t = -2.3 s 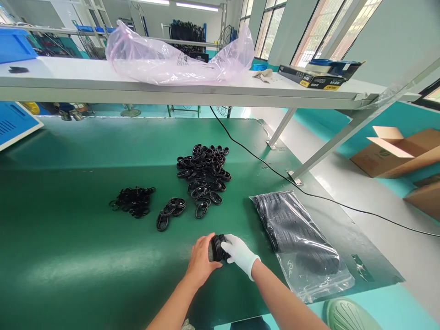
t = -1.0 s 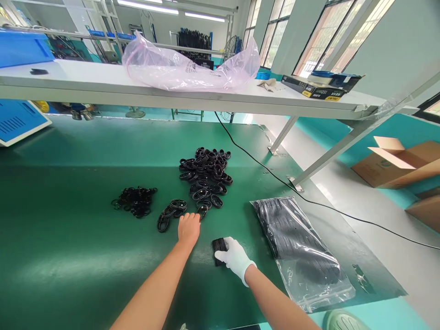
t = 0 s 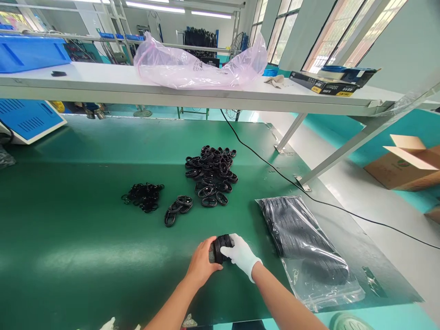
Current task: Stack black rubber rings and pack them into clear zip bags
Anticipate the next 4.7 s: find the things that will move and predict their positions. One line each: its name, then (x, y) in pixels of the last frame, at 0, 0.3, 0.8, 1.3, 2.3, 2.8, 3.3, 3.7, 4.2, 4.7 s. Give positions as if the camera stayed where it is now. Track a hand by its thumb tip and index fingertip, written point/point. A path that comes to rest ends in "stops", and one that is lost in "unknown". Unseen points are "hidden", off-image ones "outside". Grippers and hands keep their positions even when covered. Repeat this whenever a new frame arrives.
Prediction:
black oval rubber ring: (184, 200) (184, 200) (184, 200) (183, 201) (203, 237) (211, 248) hidden hidden hidden hidden
black oval rubber ring: (176, 207) (176, 207) (176, 207) (176, 207) (176, 207) (176, 207) (174, 207) (196, 241) (204, 247) (205, 252)
left hand: (218, 267)/(216, 238) (221, 261)/(217, 234) (221, 263)/(219, 234) (175, 206)/(180, 203) (196, 248)/(207, 227) (212, 263)/(211, 236) (182, 220)/(182, 215) (197, 252)/(196, 252) (205, 262)/(206, 233) (208, 267)/(206, 238)
right hand: (224, 249)/(224, 241) (225, 244)/(225, 237) (218, 244)/(225, 238) (219, 246)/(225, 239) (219, 246)/(226, 239) (220, 247)/(226, 238) (215, 249)/(225, 240) stops

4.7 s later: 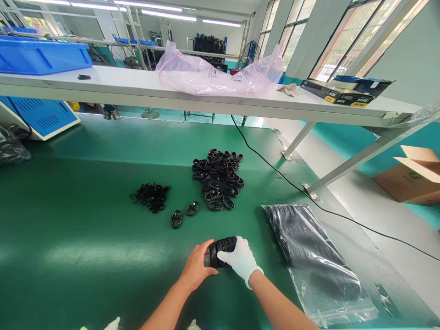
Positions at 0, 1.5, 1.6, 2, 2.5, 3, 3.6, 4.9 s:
stack of black rubber rings: (223, 252) (228, 254) (229, 254) (222, 254) (220, 249) outside outside (329, 312)
clear zip bag of black rings: (315, 258) (315, 258) (315, 258) (315, 258) (315, 258) (315, 258) (334, 256) (324, 253)
left hand: (215, 271)/(213, 241) (222, 278)/(215, 247) (222, 277)/(215, 247) (216, 274)/(214, 247) (213, 263)/(213, 243) (313, 306)/(311, 283) (324, 297)/(321, 303) (314, 305)/(319, 316)
right hand: (221, 253)/(231, 244) (230, 242)/(236, 231) unknown

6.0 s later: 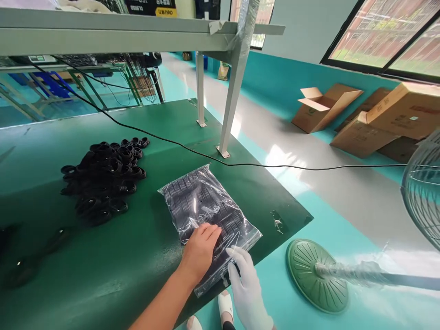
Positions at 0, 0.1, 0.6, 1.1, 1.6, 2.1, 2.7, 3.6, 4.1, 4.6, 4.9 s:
left hand: (208, 239)/(222, 229) (209, 237)/(223, 226) (217, 261)/(215, 237) (206, 277)/(204, 253) (183, 299)/(186, 303) (180, 300)/(186, 309) (175, 300)/(180, 313) (175, 262)/(173, 260) (177, 253)/(171, 258) stops
right hand: (233, 262)/(226, 250) (230, 261)/(223, 249) (232, 262)/(228, 257) (235, 276)/(226, 270) (206, 309)/(190, 297) (200, 294)/(189, 278) (208, 288)/(194, 275) (195, 284)/(180, 263) (190, 276)/(179, 259) (187, 267)/(178, 260) (187, 269)/(177, 257)

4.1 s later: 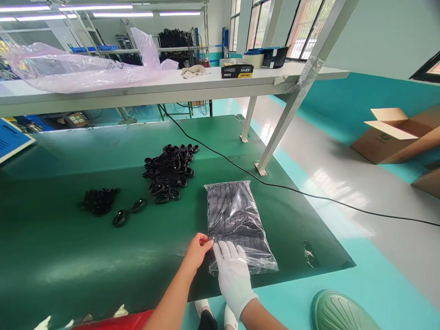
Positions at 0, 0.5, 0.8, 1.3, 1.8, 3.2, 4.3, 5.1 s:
left hand: (214, 240)/(209, 242) (213, 240)/(208, 240) (212, 239)/(209, 241) (215, 239)/(210, 242) (212, 235)/(209, 242) (213, 248)/(211, 251) (208, 267)/(211, 273) (205, 267)/(205, 273)
right hand: (222, 261)/(215, 244) (221, 253)/(215, 245) (221, 255)/(214, 243) (222, 266)/(214, 246) (223, 268)/(213, 247) (226, 270)/(214, 249) (227, 271)/(213, 249) (231, 279)/(220, 256)

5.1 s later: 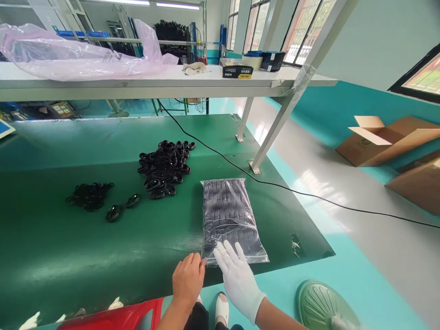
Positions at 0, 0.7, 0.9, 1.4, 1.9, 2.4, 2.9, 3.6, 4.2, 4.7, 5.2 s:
clear zip bag of black rings: (230, 221) (232, 218) (231, 215) stops
left hand: (200, 259)/(200, 264) (225, 250)/(229, 232) (230, 246)/(233, 227) (225, 241)/(231, 225) (232, 239)/(237, 223) (221, 240)/(228, 223) (217, 251)/(214, 232) (205, 249)/(202, 259) (209, 223)/(204, 224) (216, 219)/(203, 216) (206, 220)/(201, 224)
right hand: (224, 269)/(214, 248) (237, 271)/(228, 256) (242, 267)/(233, 251) (240, 266)/(237, 240) (241, 262)/(237, 243) (244, 260)/(234, 237) (240, 262)/(229, 245) (220, 262)/(210, 249) (215, 258)/(209, 253) (224, 244)/(219, 228) (236, 239)/(231, 226)

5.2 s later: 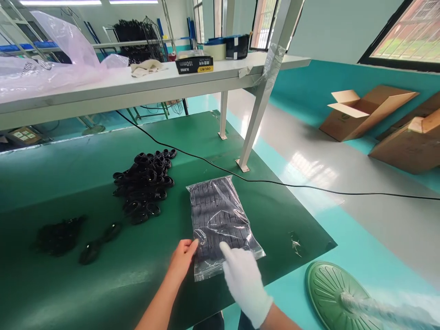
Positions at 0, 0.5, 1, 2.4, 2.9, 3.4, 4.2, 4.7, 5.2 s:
left hand: (197, 242)/(193, 245) (201, 263)/(196, 275) (206, 260)/(202, 270) (242, 295)/(235, 308) (277, 210)/(277, 215) (276, 220)/(275, 221) (276, 220)/(277, 222) (276, 213)/(275, 213) (275, 214)/(274, 212)
right hand: (232, 259)/(224, 243) (254, 247)/(258, 249) (260, 238)/(259, 239) unknown

